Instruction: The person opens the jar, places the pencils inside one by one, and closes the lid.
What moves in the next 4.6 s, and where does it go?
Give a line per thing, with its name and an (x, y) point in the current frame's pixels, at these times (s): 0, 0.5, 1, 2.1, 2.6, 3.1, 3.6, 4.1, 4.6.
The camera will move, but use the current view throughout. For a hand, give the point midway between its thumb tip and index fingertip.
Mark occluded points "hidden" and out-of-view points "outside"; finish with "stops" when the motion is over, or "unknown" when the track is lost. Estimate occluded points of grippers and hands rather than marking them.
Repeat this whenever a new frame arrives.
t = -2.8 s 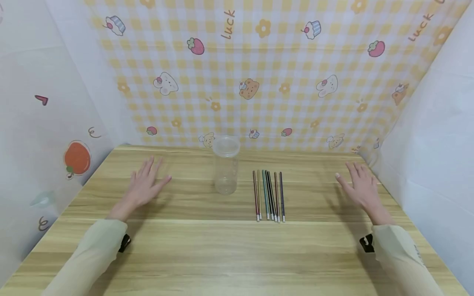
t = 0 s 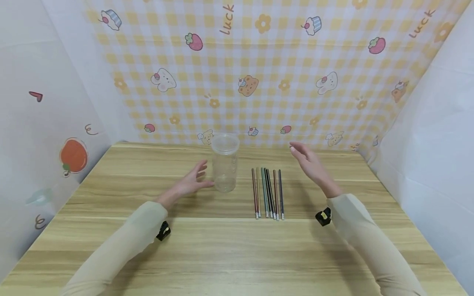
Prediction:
left hand: (207, 171) (214, 171) (220, 171) (224, 171) stops
right hand: (290, 145) (272, 142) (256, 139) (219, 142) (218, 143) (216, 145) (217, 147) stops

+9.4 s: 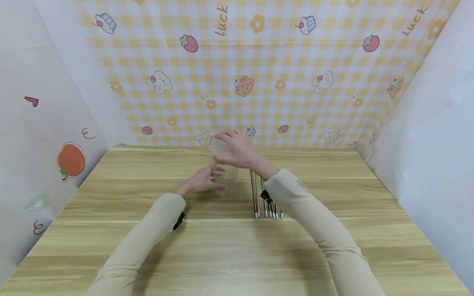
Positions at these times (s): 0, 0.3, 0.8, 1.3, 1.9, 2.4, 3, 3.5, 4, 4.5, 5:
clear plastic jar lid: (224, 146) (224, 141) (239, 126) (252, 132) (269, 138) (285, 145) (299, 158) (305, 171) (311, 177) (313, 183) (312, 183)
right hand: (209, 146) (210, 140) (230, 116) (251, 118) (269, 125) (288, 134) (303, 148) (304, 165) (309, 172) (312, 178) (309, 181)

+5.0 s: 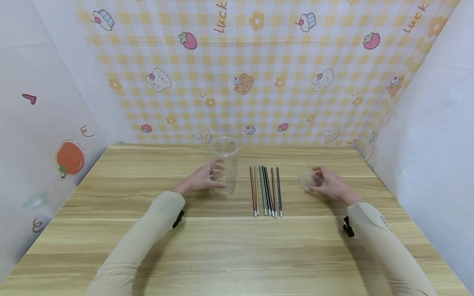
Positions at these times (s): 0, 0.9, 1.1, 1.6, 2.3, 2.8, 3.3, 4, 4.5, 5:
dark purple pencil: (279, 192) (279, 192) (279, 192) (279, 192) (279, 192) (279, 191) (282, 193) (283, 188) (289, 176) (285, 158)
right hand: (309, 180) (306, 165) (301, 164) (286, 168) (278, 172) (276, 175) (276, 177) (281, 167) (291, 152) (298, 134)

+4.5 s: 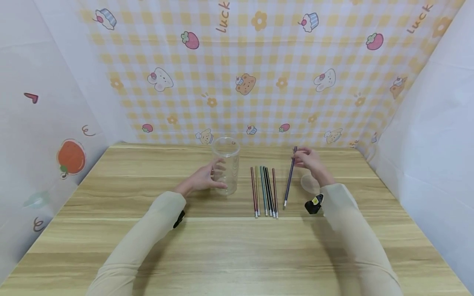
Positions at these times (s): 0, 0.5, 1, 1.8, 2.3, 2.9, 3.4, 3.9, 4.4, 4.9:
dark purple pencil: (290, 177) (287, 158) (285, 140) (283, 121) (259, 130) (238, 145) (228, 159) (226, 165) stops
right hand: (293, 153) (300, 135) (309, 120) (316, 108) (285, 116) (255, 128) (239, 140) (230, 148) (231, 148) (253, 134)

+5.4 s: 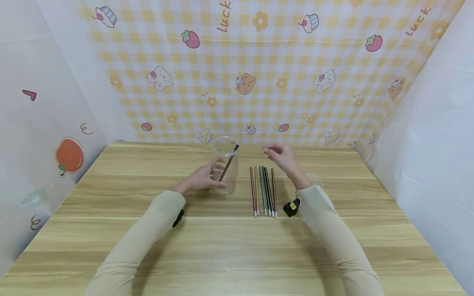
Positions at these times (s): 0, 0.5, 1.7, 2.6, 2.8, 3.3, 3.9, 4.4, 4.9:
red pencil: (274, 192) (274, 192) (278, 184) (277, 137) (271, 130) (249, 134) (232, 153) (227, 160) (225, 162)
right hand: (263, 149) (270, 169) (276, 159) (299, 118) (298, 113) (267, 119) (239, 133) (231, 141) (230, 142)

